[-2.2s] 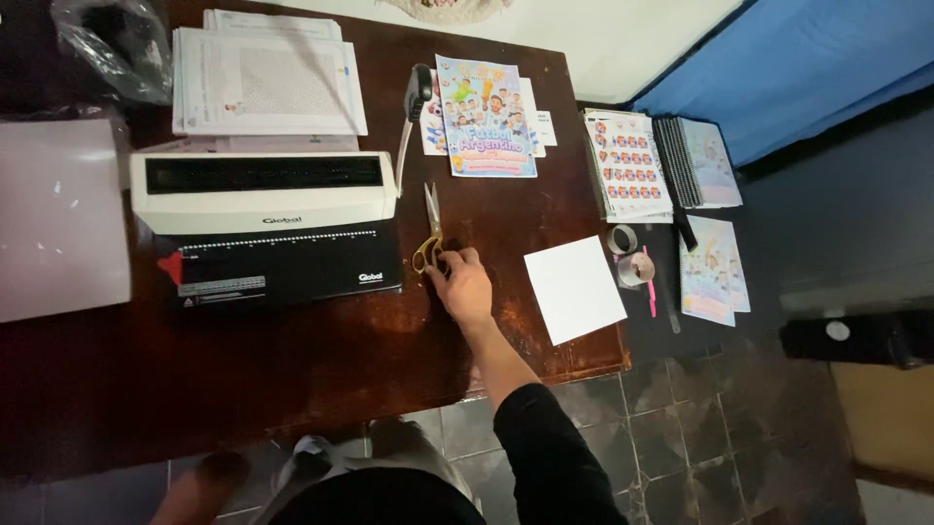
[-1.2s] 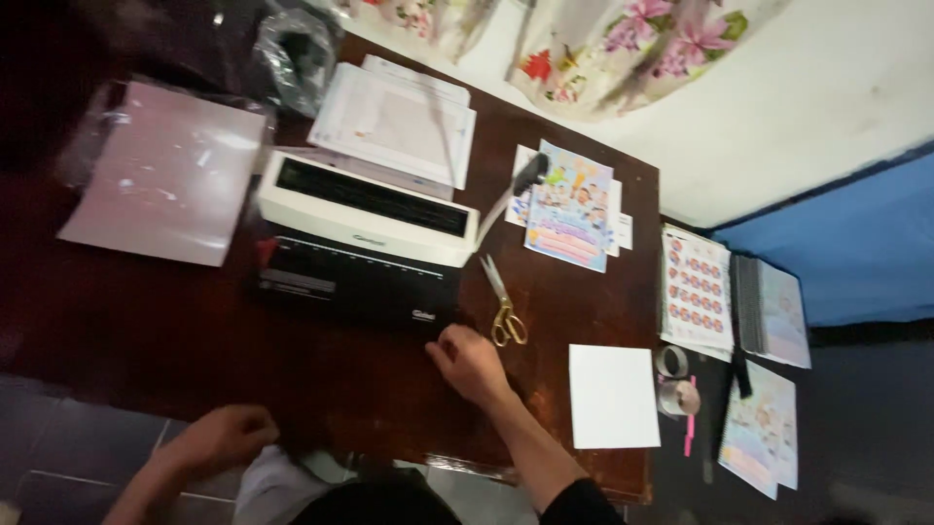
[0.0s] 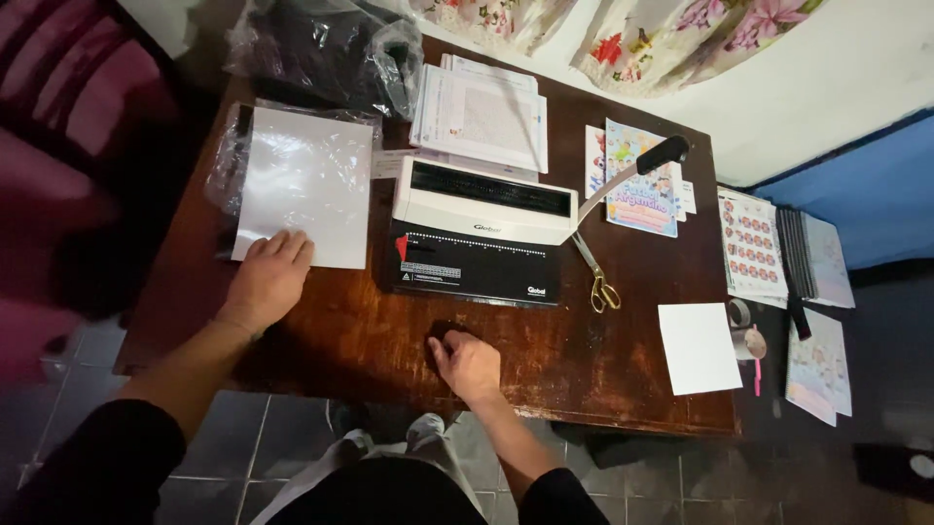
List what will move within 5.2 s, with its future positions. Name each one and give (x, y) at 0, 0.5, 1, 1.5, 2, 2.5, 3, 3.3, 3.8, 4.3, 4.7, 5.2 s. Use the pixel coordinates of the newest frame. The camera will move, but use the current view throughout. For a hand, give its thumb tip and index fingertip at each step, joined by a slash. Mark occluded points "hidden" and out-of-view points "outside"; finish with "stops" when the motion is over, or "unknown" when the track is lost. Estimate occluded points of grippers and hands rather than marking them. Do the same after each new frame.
translucent plastic cover sheet: hidden hidden (305, 193) (303, 198) (307, 242) (324, 317) (471, 273) (483, 251) (476, 247) (445, 237) (427, 222) (421, 216)
left hand: (300, 269)/(307, 244) (298, 268)/(306, 244) (301, 270)/(302, 265) (292, 276)/(294, 273) (312, 328)/(308, 325) (353, 370)/(330, 358) (226, 267)/(222, 271) (230, 244)/(235, 253) (242, 249)/(240, 249) (252, 247)/(251, 241) (221, 239)/(207, 245) (221, 243)/(216, 244)
right hand: (431, 342)/(449, 350) (417, 345)/(435, 347) (416, 344)/(435, 348) (414, 345)/(434, 349) (401, 307)/(396, 328) (408, 323)/(403, 314) (508, 309)/(507, 301) (523, 294)/(522, 284) (518, 289)/(517, 278) (492, 277)/(492, 266) (472, 261)/(471, 252) (469, 258)/(468, 247)

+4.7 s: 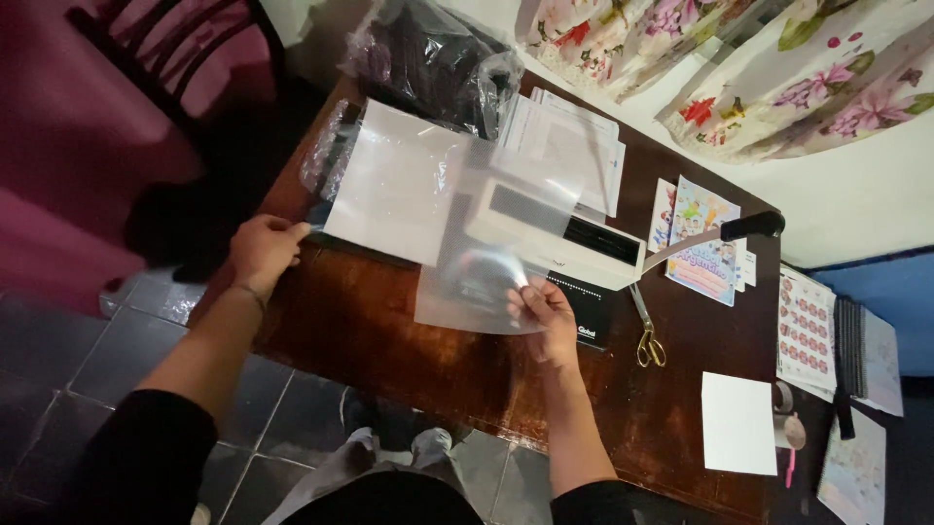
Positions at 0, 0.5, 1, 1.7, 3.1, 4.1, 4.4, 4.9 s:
translucent plastic cover sheet: (493, 245) (489, 238) (487, 238) (486, 235) (413, 220) (495, 198) (533, 223) (598, 270)
black plastic cover sheet: (365, 251) (367, 250) (360, 256) (361, 267) (277, 299) (474, 186) (529, 214) (579, 248)
left hand: (306, 225)/(292, 227) (301, 228)/(296, 229) (290, 239)/(288, 247) (309, 279)/(299, 284) (217, 307)/(200, 299) (407, 203)/(417, 213) (469, 219)/(474, 228) (539, 262)/(537, 258)
right hand: (529, 291)/(529, 282) (526, 287)/(528, 277) (525, 284)/(526, 274) (525, 283)/(527, 272) (469, 271)/(469, 259) (551, 266)/(551, 261) (582, 294)/(589, 289) (661, 277)/(657, 281)

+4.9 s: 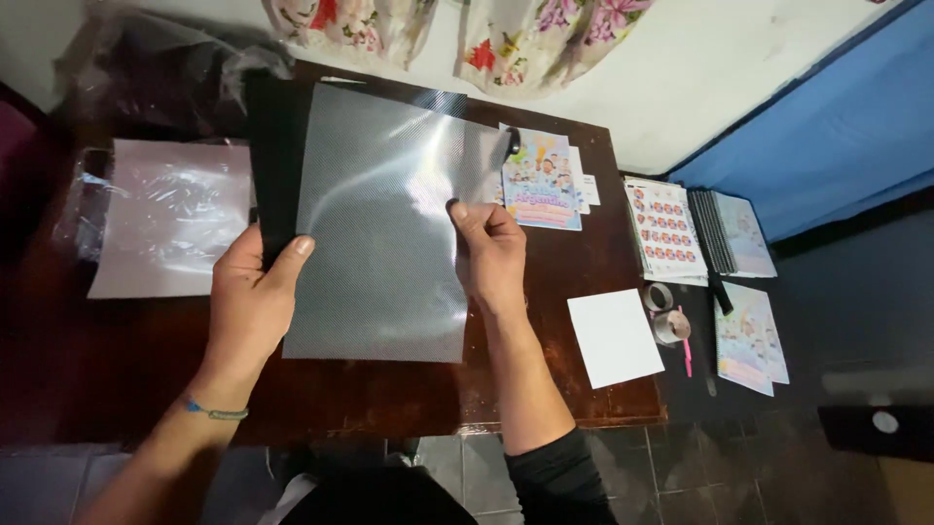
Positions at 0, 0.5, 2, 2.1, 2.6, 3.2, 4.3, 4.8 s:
translucent plastic cover sheet: (387, 226) (407, 222) (438, 232) (461, 224) (388, 226) (391, 231) (456, 221) (438, 184)
black plastic cover sheet: (350, 211) (370, 203) (297, 170) (267, 166) (248, 218) (264, 208) (316, 174) (326, 154)
left hand: (309, 240)/(310, 237) (331, 232)/(329, 238) (244, 173)/(251, 159) (217, 170)/(221, 156) (323, 217)/(372, 221) (349, 221)/(391, 225) (276, 198)/(286, 181) (263, 184)/(272, 168)
right hand: (459, 212)/(460, 217) (482, 217)/(474, 215) (497, 235)/(497, 232) (502, 232)/(502, 234) (458, 229)/(454, 236) (462, 230)/(454, 231) (512, 225)/(504, 220) (462, 192)/(458, 148)

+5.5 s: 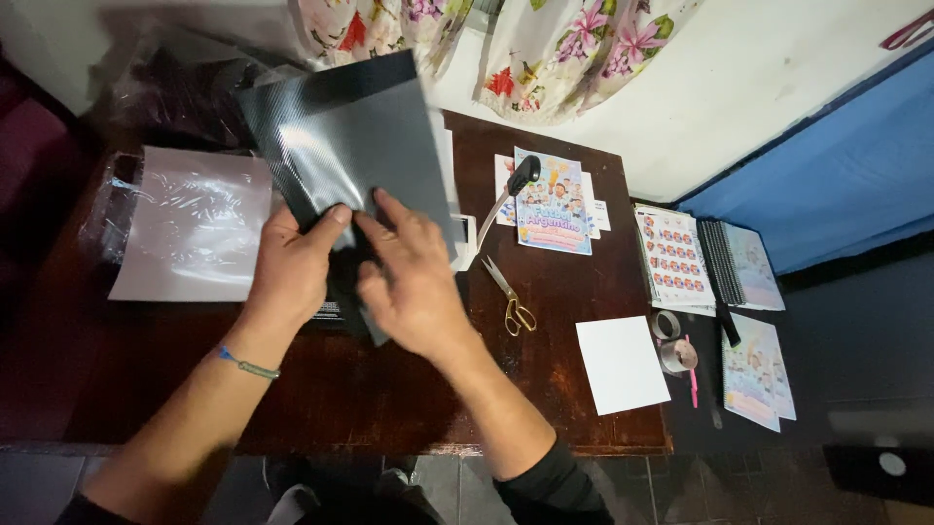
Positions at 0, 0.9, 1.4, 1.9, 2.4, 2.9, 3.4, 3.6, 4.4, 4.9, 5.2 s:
translucent plastic cover sheet: (359, 182) (394, 259) (398, 256) (393, 243) (408, 252) (401, 238) (398, 272) (395, 266) stops
black plastic cover sheet: (356, 178) (391, 256) (398, 256) (393, 243) (408, 252) (401, 238) (398, 272) (395, 266) stops
left hand: (343, 211)/(343, 193) (355, 270)/(342, 266) (362, 270)/(352, 257) (361, 256)/(354, 241) (370, 268)/(355, 257) (344, 237)/(333, 208) (341, 243)/(335, 236) (331, 248)/(325, 240) (333, 264)/(322, 243) stops
right hand: (373, 271)/(374, 207) (433, 280)/(441, 262) (433, 278)/(439, 263) (439, 274)/(440, 259) (439, 281)/(441, 270) (463, 270)/(459, 250) (471, 275)/(474, 254) (466, 282)/(471, 266) (447, 278)/(455, 266) (448, 280)/(454, 267) (449, 287)/(454, 274)

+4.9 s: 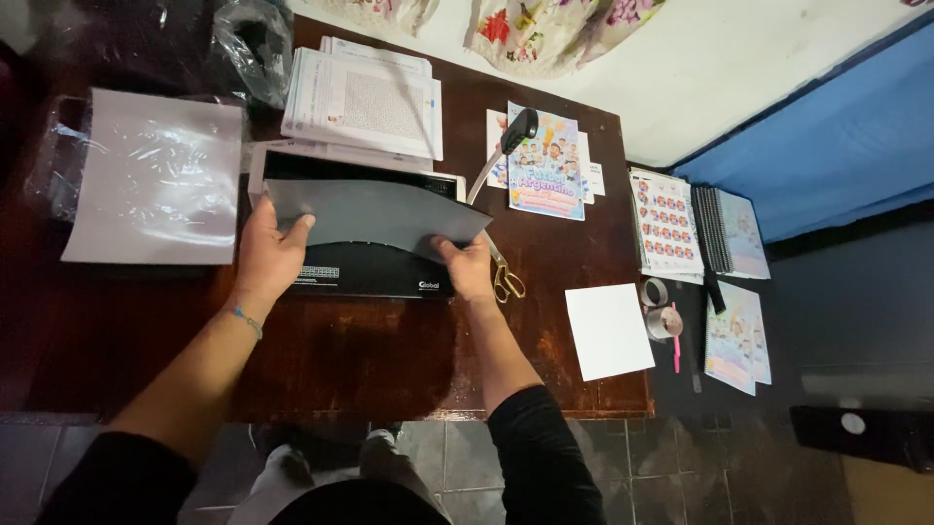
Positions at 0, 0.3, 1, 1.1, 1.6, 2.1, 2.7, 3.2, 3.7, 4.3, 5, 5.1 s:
translucent plastic cover sheet: (374, 214) (376, 218) (374, 224) (375, 220) (370, 198) (335, 199) (339, 198) (359, 191) (374, 187) (367, 197) (365, 287) (365, 285)
black plastic cover sheet: (374, 214) (376, 218) (374, 224) (375, 220) (370, 198) (335, 199) (339, 198) (359, 191) (374, 187) (367, 197) (365, 287) (365, 285)
left hand: (313, 218)/(301, 194) (315, 220)/(299, 197) (312, 222)/(301, 196) (313, 223)/(302, 197) (290, 206)/(293, 171) (224, 216)/(228, 167) (214, 215)/(219, 169) (239, 210)/(248, 162) (266, 204)/(274, 156) (284, 208)/(285, 180) (307, 291)/(310, 280) (307, 288)/(311, 277)
right hand: (435, 240)/(442, 226) (436, 248)/(442, 233) (445, 239)/(450, 224) (445, 240)/(448, 226) (458, 229)/(462, 212) (502, 178)/(493, 182) (515, 177)/(541, 138) (530, 173)/(556, 135) (531, 170)/(555, 133) (475, 206)/(474, 209) (442, 289)/(441, 290) (441, 289)/(440, 290)

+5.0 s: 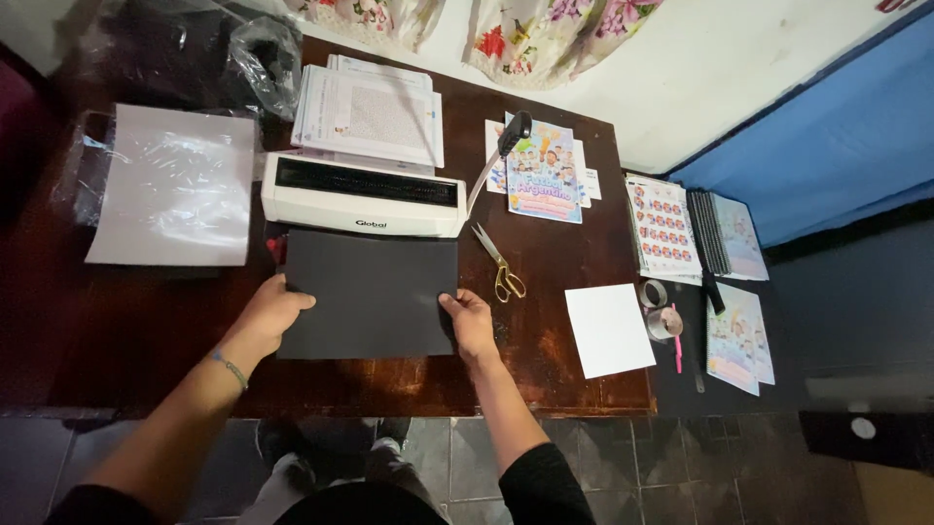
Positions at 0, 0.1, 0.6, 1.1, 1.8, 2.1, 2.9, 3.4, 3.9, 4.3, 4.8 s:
translucent plastic cover sheet: (369, 293) (369, 291) (369, 288) (366, 290) (380, 285) (380, 285) (382, 283) (383, 282) (382, 282) (385, 282) (375, 282)
black plastic cover sheet: (369, 293) (369, 291) (369, 288) (366, 290) (380, 285) (380, 285) (382, 283) (383, 282) (382, 282) (385, 282) (375, 282)
left hand: (313, 298)/(316, 288) (313, 295)/(317, 284) (311, 291)/(309, 284) (375, 313)/(357, 261) (389, 357)/(390, 268) (386, 360)/(394, 271) (389, 351)/(396, 265) (390, 346)/(397, 261) (387, 347)/(396, 262) (394, 351)/(397, 263) (382, 351)/(386, 263)
right hand: (444, 295)/(443, 296) (443, 294)/(443, 296) (438, 290)/(436, 290) (437, 292)/(438, 296) (447, 286)/(449, 287) (451, 286)/(454, 287) (457, 285)/(461, 290) (459, 281)/(468, 274) (458, 281)/(466, 272) (459, 282)/(467, 273) (449, 283)/(458, 272)

